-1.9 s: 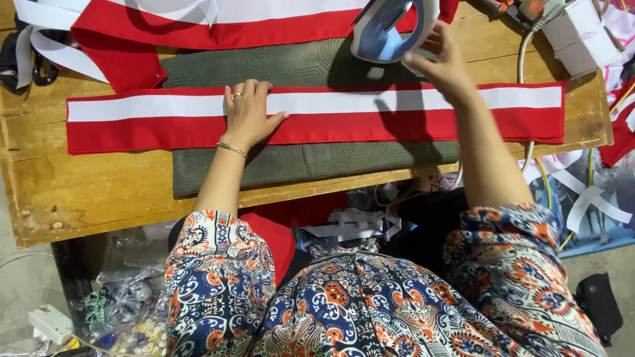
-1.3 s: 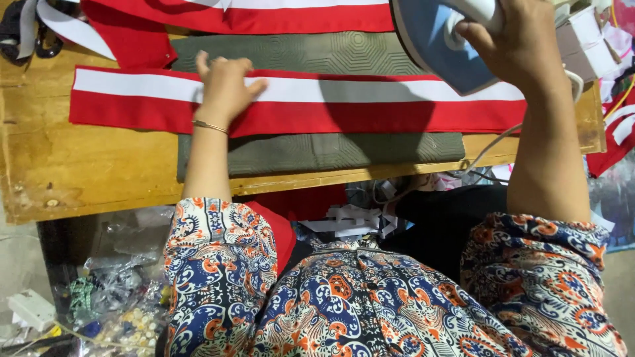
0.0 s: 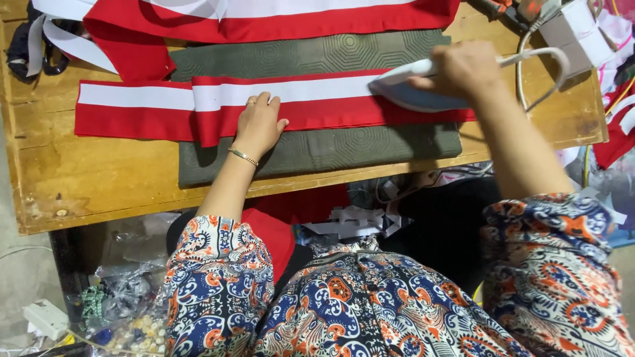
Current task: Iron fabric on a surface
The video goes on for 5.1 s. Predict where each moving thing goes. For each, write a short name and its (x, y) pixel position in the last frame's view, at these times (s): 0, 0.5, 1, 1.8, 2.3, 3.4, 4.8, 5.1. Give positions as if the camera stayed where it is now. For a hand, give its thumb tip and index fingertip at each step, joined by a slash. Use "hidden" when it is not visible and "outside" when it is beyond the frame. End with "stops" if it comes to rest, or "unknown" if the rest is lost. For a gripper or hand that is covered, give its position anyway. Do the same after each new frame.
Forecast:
blue and white electric iron: (422, 87) (370, 94) (396, 84) (309, 83) (357, 83) (430, 79) (366, 87) (297, 89)
long red fabric strip with white stripe: (288, 103) (283, 102) (270, 97) (273, 95) (261, 101) (258, 102) (267, 101) (259, 106)
left hand: (285, 122)/(275, 105) (283, 120)/(279, 96) (274, 127)/(264, 113) (239, 129)/(243, 131) (229, 98)/(232, 90) (210, 94)/(190, 69) (195, 91)/(180, 68) (198, 91)/(180, 68)
right hand: (406, 81)/(443, 69) (351, 85)/(389, 73) (381, 78)/(417, 59) (281, 80)/(310, 63) (343, 81)/(376, 59) (414, 70)/(449, 53) (347, 75)/(379, 65) (266, 75)/(297, 68)

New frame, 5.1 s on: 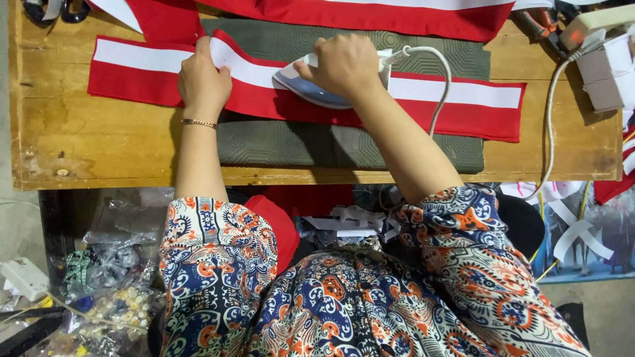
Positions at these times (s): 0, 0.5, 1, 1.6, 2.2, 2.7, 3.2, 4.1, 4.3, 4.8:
blue and white electric iron: (325, 82) (434, 90) (340, 87) (378, 89) (346, 84) (411, 86) (411, 95) (429, 99) (405, 96) (306, 95)
long red fabric strip with white stripe: (283, 93) (293, 88) (283, 91) (288, 90) (290, 92) (299, 90) (292, 93) (289, 92) (287, 92) (282, 102)
right hand: (296, 63)/(329, 60) (414, 68)/(448, 68) (315, 72)/(348, 66) (357, 71)/(389, 70) (323, 65)/(356, 64) (390, 64)/(421, 67) (391, 80)/(427, 77) (411, 74)/(445, 76) (387, 74)/(423, 75) (282, 72)/(317, 74)

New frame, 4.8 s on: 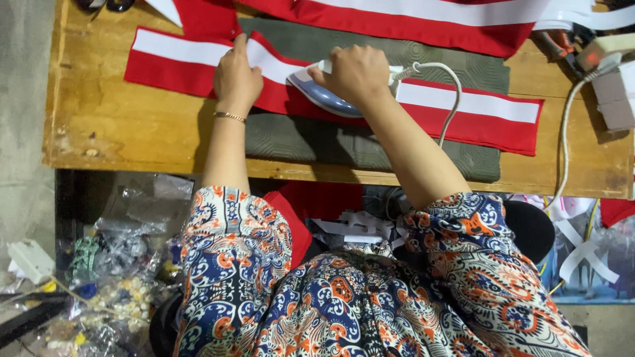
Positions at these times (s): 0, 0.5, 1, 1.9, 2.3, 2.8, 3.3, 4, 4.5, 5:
blue and white electric iron: (335, 89) (500, 100) (631, 58) (603, 54) (603, 54) (603, 54) (603, 54) (603, 54) (586, 57) (600, 29)
long red fabric strip with white stripe: (308, 97) (340, 85) (332, 91) (332, 91) (331, 86) (378, 93) (432, 97) (429, 102) stops
left hand: (254, 67)/(243, 34) (305, 63)/(309, 57) (314, 76)/(305, 51) (302, 81)/(305, 52) (308, 67)/(311, 52) (314, 58)/(304, 33) (339, 94)/(333, 63) (342, 108)/(326, 82) (351, 107)/(341, 73) (318, 91)/(296, 56)
right hand: (312, 66)/(346, 70) (483, 74)/(522, 82) (620, 82)/outside (526, 85)/(546, 78) (376, 92)/(398, 66) (498, 91)/(505, 80) (500, 94)/(505, 74) (441, 91)/(452, 63) (588, 62)/(612, 58) (582, 7)/(599, 23)

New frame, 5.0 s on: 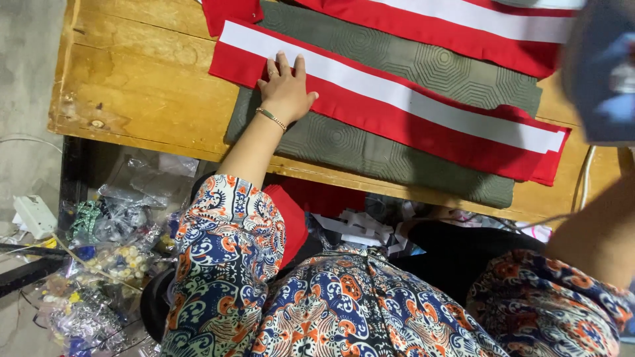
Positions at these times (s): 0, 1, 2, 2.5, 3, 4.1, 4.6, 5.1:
blue and white electric iron: (603, 74) (346, 84) (361, 87) (372, 97) (331, 71) (450, 118) (380, 96) (356, 89)
long red fabric strip with white stripe: (427, 118) (427, 118) (427, 118) (427, 118) (427, 118) (427, 118) (427, 118) (434, 130)
left hand: (316, 93)/(298, 55) (281, 85)/(258, 59) (262, 83)/(266, 82) (283, 81)/(287, 80) (259, 87)/(264, 86) (293, 91)/(289, 65) (273, 68)/(259, 52) (229, 57)/(229, 52)
right hand: (589, 48)/(603, 68) (327, 73)/(357, 58) (340, 73)/(374, 61) (354, 86)/(387, 70) (311, 55)/(339, 41) (437, 108)/(473, 91) (362, 82)/(396, 68) (338, 74)/(368, 63)

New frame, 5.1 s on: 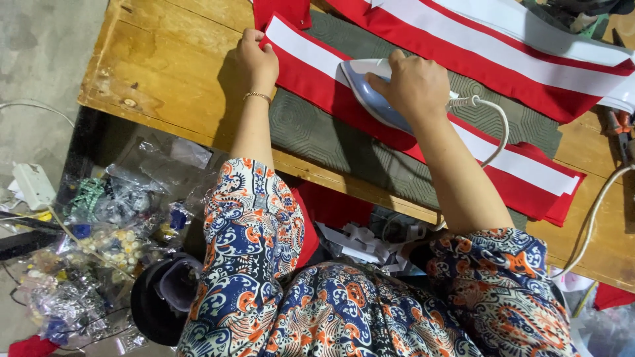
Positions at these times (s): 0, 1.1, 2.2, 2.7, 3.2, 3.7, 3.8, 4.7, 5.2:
blue and white electric iron: (385, 93) (403, 103) (399, 107) (548, 111) (608, 103) (560, 97) (551, 98) (610, 96) (480, 38)
long red fabric strip with white stripe: (451, 144) (463, 150) (466, 152) (448, 132) (451, 132) (459, 133) (457, 130) (456, 132) (429, 121)
left hand: (263, 45)/(264, 40) (326, 67)/(332, 62) (295, 38)/(290, 36) (330, 25)/(334, 37) (401, 88)/(392, 80) (360, 94)/(389, 61) (341, 105)/(385, 59) (410, 114)/(438, 74) (397, 148)/(395, 113)
right hand: (368, 77)/(399, 70) (386, 83)/(417, 77) (382, 91)/(412, 85) (561, 77)/(592, 101) outside (570, 65)/(611, 86) (562, 67)/(604, 95) (634, 55)/outside (473, 25)/(520, 8)

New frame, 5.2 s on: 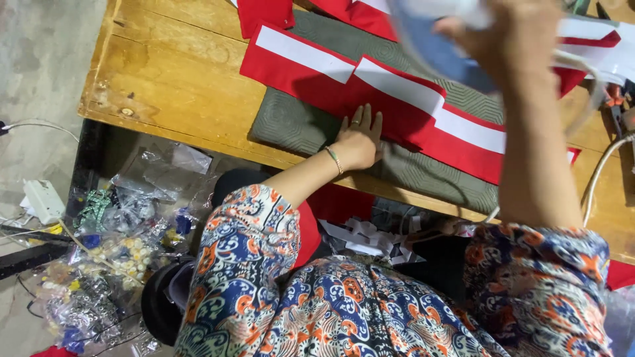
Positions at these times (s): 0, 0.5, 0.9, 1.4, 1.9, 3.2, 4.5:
blue and white electric iron: (451, 35) (351, 69) (359, 65) (358, 61) (360, 75) (369, 61) (363, 65)
left hand: (383, 148)/(379, 114) (366, 164)/(371, 131) (357, 161)/(373, 135) (359, 162)/(375, 136) (362, 162)/(376, 135) stops
right hand: (444, 22)/(486, 2) (330, 72)/(355, 40) (337, 65)/(367, 35) (336, 55)/(372, 34) (341, 77)/(365, 48) (348, 53)/(383, 36) (343, 63)/(374, 37)

